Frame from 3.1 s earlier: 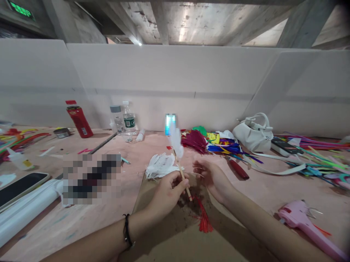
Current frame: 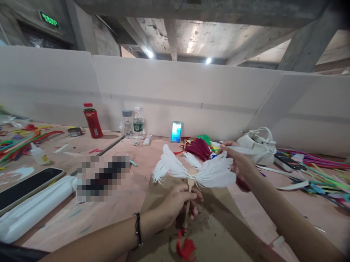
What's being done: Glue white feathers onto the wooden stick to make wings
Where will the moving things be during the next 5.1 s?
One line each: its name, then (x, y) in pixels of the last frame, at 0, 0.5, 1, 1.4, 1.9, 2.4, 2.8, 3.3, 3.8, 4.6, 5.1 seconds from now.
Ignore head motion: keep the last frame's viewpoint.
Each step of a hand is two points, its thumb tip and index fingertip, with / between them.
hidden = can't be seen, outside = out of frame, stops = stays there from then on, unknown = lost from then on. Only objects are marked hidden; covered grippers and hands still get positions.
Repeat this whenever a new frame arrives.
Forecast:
wooden stick with white feather wings and red tassel: (191, 182) (187, 178) (187, 179) (187, 175) (187, 175) (187, 175) (185, 173) (187, 174) (185, 173) (182, 170) (182, 171)
single white feather: (241, 150) (237, 156) (220, 163) (216, 165) (209, 164) (210, 161) (206, 161) (211, 161) (206, 159) (203, 155) (202, 156)
left hand: (198, 198)/(201, 199) (193, 177)/(193, 184) (194, 179)/(192, 184) (193, 174)/(186, 194) (190, 174)/(186, 196) (192, 174)/(186, 197) (190, 172)/(184, 194) (191, 174)/(184, 195) (188, 173)/(183, 192) (185, 171)/(181, 190) (186, 172)/(181, 190)
right hand: (220, 146)/(222, 147) (214, 161)/(215, 162) (205, 166)/(208, 165) (202, 169)/(205, 166) (209, 163)/(209, 160) (213, 157)/(215, 154) (217, 152)/(216, 153) (206, 167)/(204, 165) (205, 162)/(204, 163) (205, 170)/(199, 165) (209, 161)/(207, 164)

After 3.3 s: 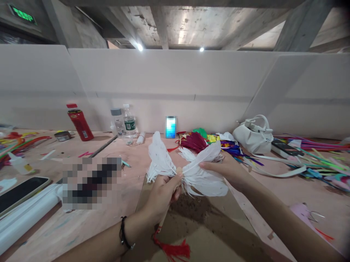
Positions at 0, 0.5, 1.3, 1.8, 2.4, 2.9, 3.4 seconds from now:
wooden stick with white feather wings and red tassel: (179, 172) (177, 172) (174, 169) (175, 170) (177, 172) (191, 194) (175, 204)
single white feather: (205, 156) (199, 155) (195, 151) (195, 152) (199, 157) (214, 144) (173, 176)
left hand: (183, 173)/(176, 196) (181, 172)/(176, 193) (178, 169)/(173, 191) (178, 171)/(174, 191) (182, 174)/(177, 193) (191, 186)/(187, 180) (175, 164)/(175, 171)
right hand: (199, 164)/(198, 161) (198, 159)/(197, 159) (198, 168)/(192, 162) (203, 157)/(201, 160) (203, 155)/(200, 159) (213, 144)/(211, 148) (186, 195)/(173, 193)

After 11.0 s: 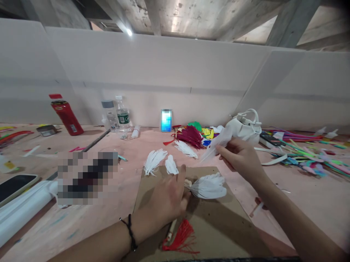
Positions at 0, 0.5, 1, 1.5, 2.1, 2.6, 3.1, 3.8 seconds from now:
wooden stick with white feather wings and red tassel: (188, 185) (187, 178) (187, 170) (182, 166) (184, 167) (184, 166) (183, 165) (176, 158)
single white feather: (219, 143) (218, 153) (224, 150) (216, 154) (214, 156) (212, 158) (211, 157) (201, 144)
right hand: (215, 148)/(218, 152) (216, 152)/(218, 151) (225, 150)/(226, 148) (215, 154)/(219, 152) (212, 157)/(218, 154) (211, 160)/(214, 154) (214, 156)/(217, 151) (211, 163)/(204, 147)

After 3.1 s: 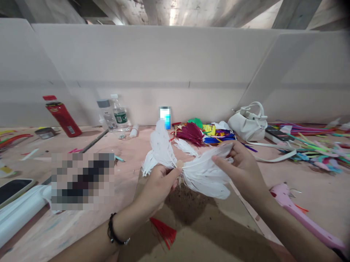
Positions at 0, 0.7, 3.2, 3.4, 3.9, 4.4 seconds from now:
wooden stick with white feather wings and red tassel: (180, 166) (172, 159) (186, 178) stops
single white feather: (211, 156) (199, 142) (218, 159) (219, 159) (219, 158) (216, 156)
left hand: (183, 168)/(176, 186) (179, 161)/(173, 176) (190, 181)/(187, 198) (190, 180)/(187, 194) (190, 180)/(189, 196) (190, 179)/(188, 192)
right hand: (214, 155)/(217, 149) (210, 164)/(202, 146) (197, 180)/(191, 171) (198, 179)/(191, 169) (194, 184)/(188, 173) (196, 175)/(191, 170)

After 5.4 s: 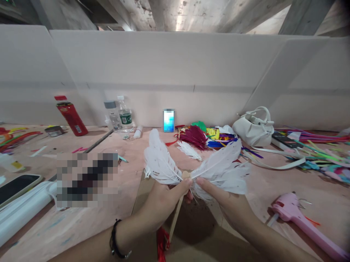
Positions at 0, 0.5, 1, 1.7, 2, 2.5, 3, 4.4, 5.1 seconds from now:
single white feather: (218, 159) (215, 157) (210, 158) (209, 160) (211, 160) (210, 161) (207, 156) (210, 159) (209, 162)
left hand: (190, 178)/(190, 197) (189, 178)/(189, 194) (189, 177)/(187, 192) (189, 179)/(186, 193) (191, 179)/(189, 196) (190, 177)/(187, 193) (187, 175)/(185, 186) (189, 177)/(185, 182) (185, 174)/(181, 186)
right hand: (199, 178)/(196, 172) (199, 177)/(194, 174) (201, 173)/(201, 175) (211, 161)/(211, 163) (213, 159)/(217, 162) (217, 154)/(222, 158) (226, 149)/(224, 153) (219, 153)/(216, 157) (217, 154)/(214, 159)

